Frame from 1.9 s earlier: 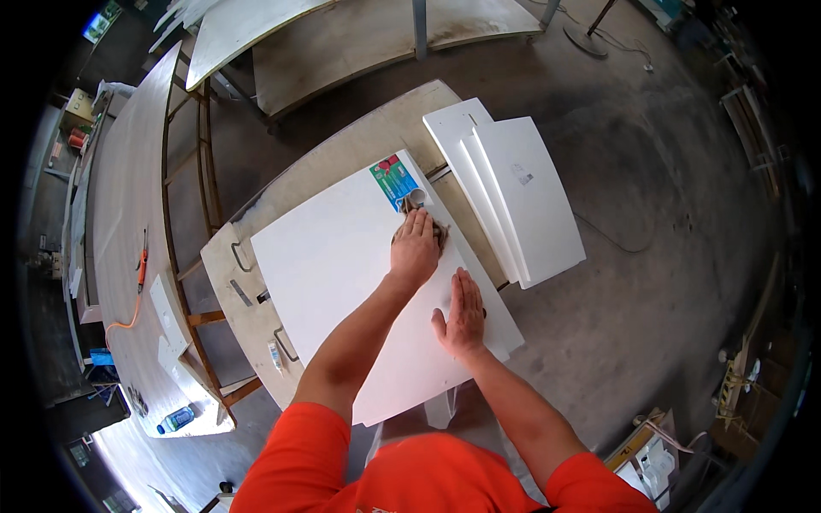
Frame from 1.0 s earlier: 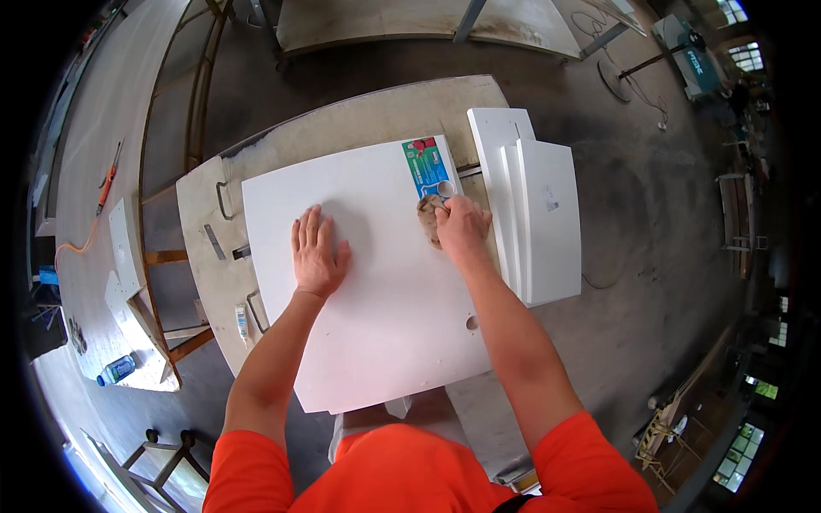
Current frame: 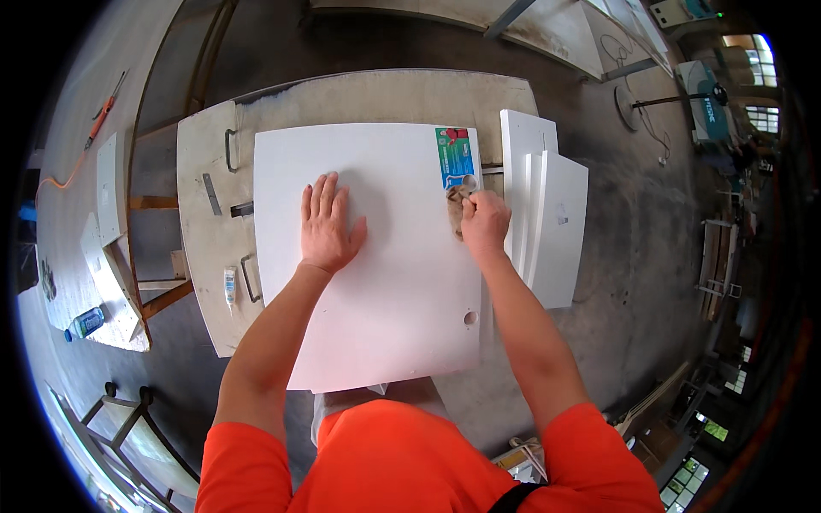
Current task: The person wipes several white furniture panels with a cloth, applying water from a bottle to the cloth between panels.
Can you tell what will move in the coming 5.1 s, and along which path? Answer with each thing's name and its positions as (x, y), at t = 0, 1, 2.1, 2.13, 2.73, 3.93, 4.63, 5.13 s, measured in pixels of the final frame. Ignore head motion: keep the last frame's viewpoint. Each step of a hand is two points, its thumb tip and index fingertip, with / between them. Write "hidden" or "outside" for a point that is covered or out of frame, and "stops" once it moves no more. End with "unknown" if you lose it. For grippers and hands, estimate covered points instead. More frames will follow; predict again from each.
brown wiping cloth: (458, 209) (423, 204) (432, 343) (431, 335) (427, 245) (425, 299) (439, 200) (415, 206)
right hand: (463, 212)/(470, 215) (430, 208)/(431, 215) (440, 333)/(443, 328) (441, 322)/(443, 317) (423, 259)/(451, 233) (408, 292)/(446, 261) (399, 201)/(435, 169) (390, 215)/(419, 180)

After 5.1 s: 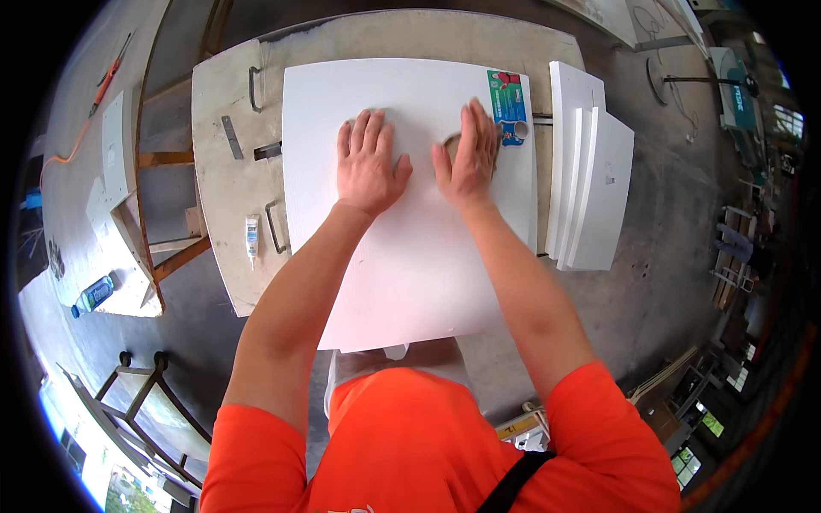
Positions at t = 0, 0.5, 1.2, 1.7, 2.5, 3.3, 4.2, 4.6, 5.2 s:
brown wiping cloth: (462, 149) (486, 214) (495, 150) (473, 168) (444, 268) (514, 279) (508, 265) (454, 284) (468, 281)
right hand: (434, 158)/(467, 122) (467, 215)/(495, 181) (473, 162)/(503, 130) (430, 197)/(449, 152) (384, 272)/(423, 235) (459, 271)/(504, 245) (452, 272)/(490, 230) (417, 290)/(453, 240) (426, 286)/(467, 245)

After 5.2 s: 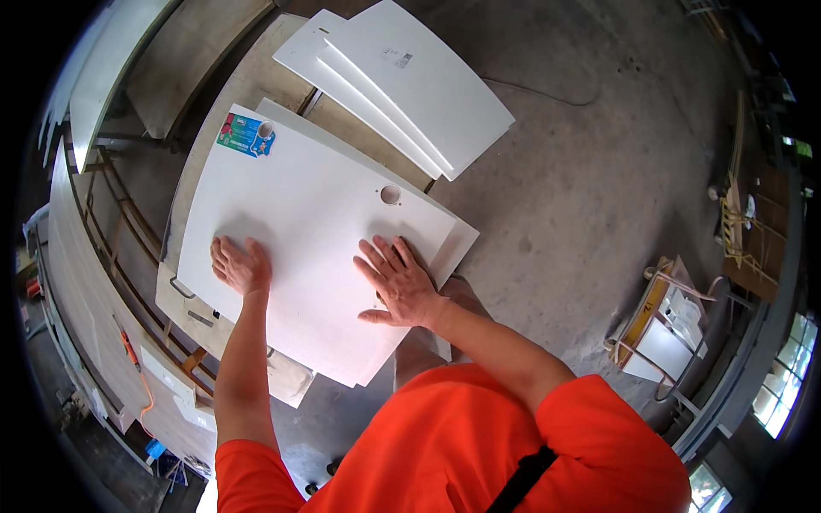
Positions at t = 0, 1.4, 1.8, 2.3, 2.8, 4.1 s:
brown wiping cloth: (400, 263) (405, 249) (364, 290) (409, 248) (412, 234) (363, 224)
right hand: (365, 299)/(370, 239) (366, 304)/(353, 243) (346, 330)/(328, 281) (375, 278)/(375, 225) (362, 273)/(362, 219) (326, 211)/(316, 180)

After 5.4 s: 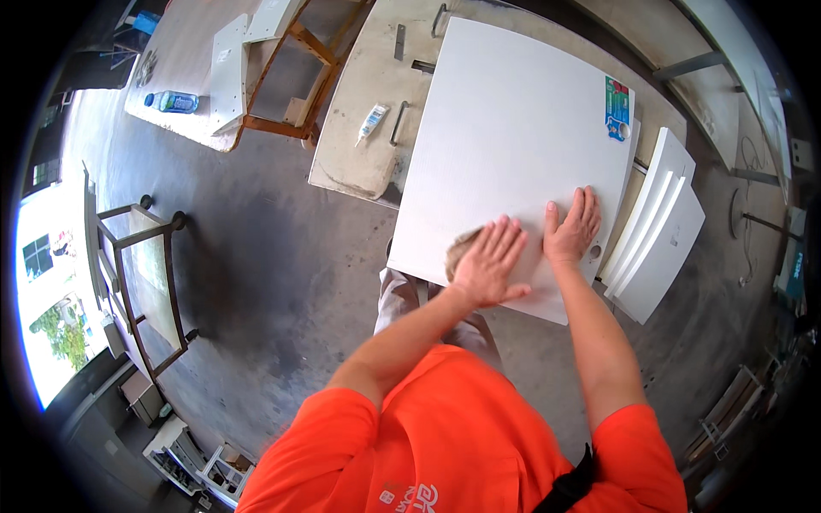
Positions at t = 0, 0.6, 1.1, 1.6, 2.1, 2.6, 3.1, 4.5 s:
brown wiping cloth: (467, 250) (386, 210) (448, 218) (489, 65) (450, 82) (463, 85) (490, 55) (574, 106)
left hand: (520, 269)/(506, 214) (464, 227)/(424, 177) (462, 221)/(449, 177) (494, 74)/(485, 54) (481, 103)/(471, 75) (491, 98)/(480, 66) (514, 81)/(504, 51) (576, 136)/(584, 116)
right hand: (551, 205)/(579, 189) (547, 206)/(576, 189) (543, 207)/(573, 187) (549, 219)/(580, 201) (536, 224)/(568, 203) (533, 228)/(568, 208) (528, 230)/(563, 209) (529, 223)/(564, 204)

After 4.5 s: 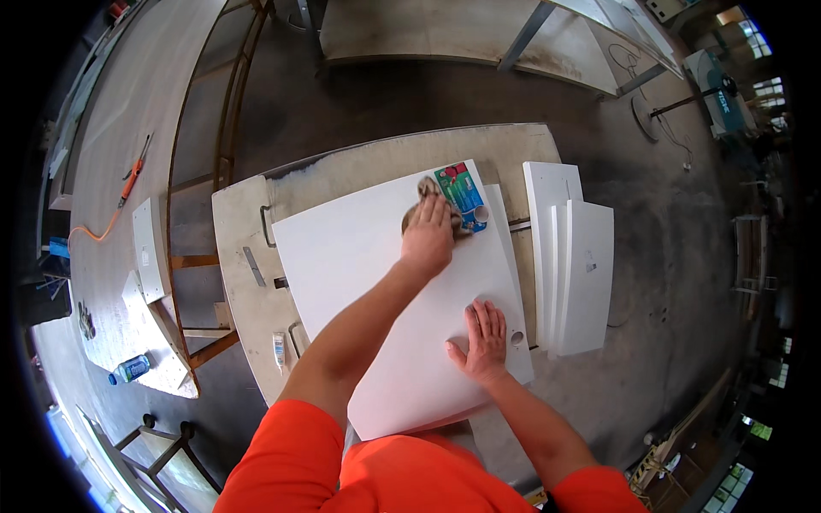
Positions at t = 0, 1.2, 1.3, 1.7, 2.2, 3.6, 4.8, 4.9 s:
brown wiping cloth: (431, 210) (399, 255) (399, 248) (464, 271) (456, 290) (698, 271) (508, 252) (509, 250)
white panel with colourful sticker: (398, 295) (398, 295) (398, 295) (398, 295) (398, 304) (695, 231) (396, 166) (399, 162)
plain white panel with hinge holes: (509, 276) (509, 276) (509, 276) (509, 276) (494, 266) (580, 346) (417, 300) (420, 297)
left hand: (448, 240)/(446, 211) (413, 273)/(407, 248) (407, 252)/(399, 227) (473, 299)/(478, 277) (339, 380)/(323, 368) (545, 457)/(556, 408) (351, 352)/(330, 338) (350, 349)/(331, 336)
right hand: (450, 344)/(470, 310) (452, 345)/(472, 311) (452, 344)/(472, 310) (461, 332)/(484, 302) (466, 309)/(469, 284) (683, 288)/(664, 269) (510, 257)/(519, 245) (512, 256)/(520, 244)

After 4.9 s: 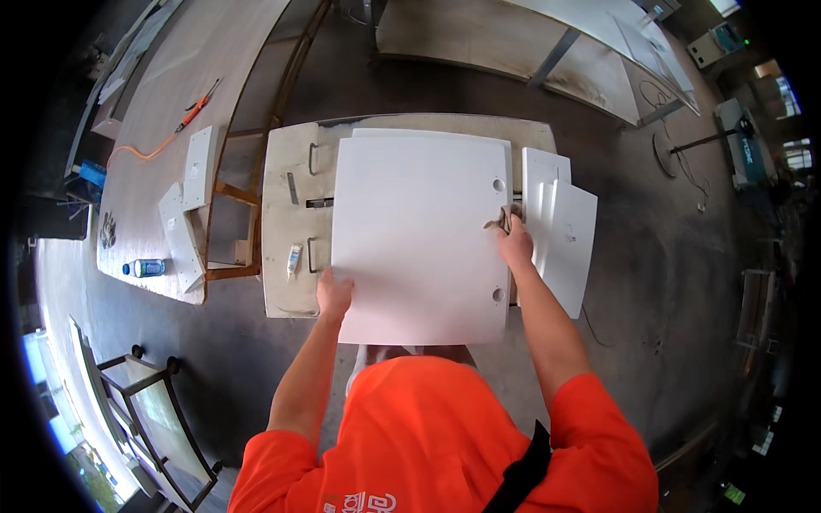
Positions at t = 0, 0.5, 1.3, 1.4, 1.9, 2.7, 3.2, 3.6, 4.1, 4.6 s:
brown wiping cloth: (503, 221) (315, 284) (204, 253) (185, 237) (219, 222) (196, 267) (380, 232) (360, 217) (359, 206) (359, 154)
plain white panel with hinge holes: (421, 237) (410, 223) stops
plastic water bottle with blue label: (146, 268) (146, 268) (148, 258) (149, 253) (199, 241) (208, 276) (149, 265) (154, 270) (148, 259) (148, 259)
left hand: (353, 279)/(339, 268) (300, 275)/(323, 270) (161, 253)/(148, 258) (163, 253)/(147, 250) (209, 268)/(202, 239) (239, 293)/(228, 261) (155, 259)/(140, 260) (156, 260)/(141, 272) (169, 277)/(156, 280) (377, 290)/(360, 259)
right hand: (504, 225)/(513, 217) (318, 297)/(315, 279) (200, 234)/(200, 232) (180, 220)/(180, 219) (220, 193)/(210, 201) (197, 251)/(199, 250) (365, 236)/(383, 219) (338, 238)/(366, 203) (338, 228)/(361, 188) (334, 187)/(361, 152)

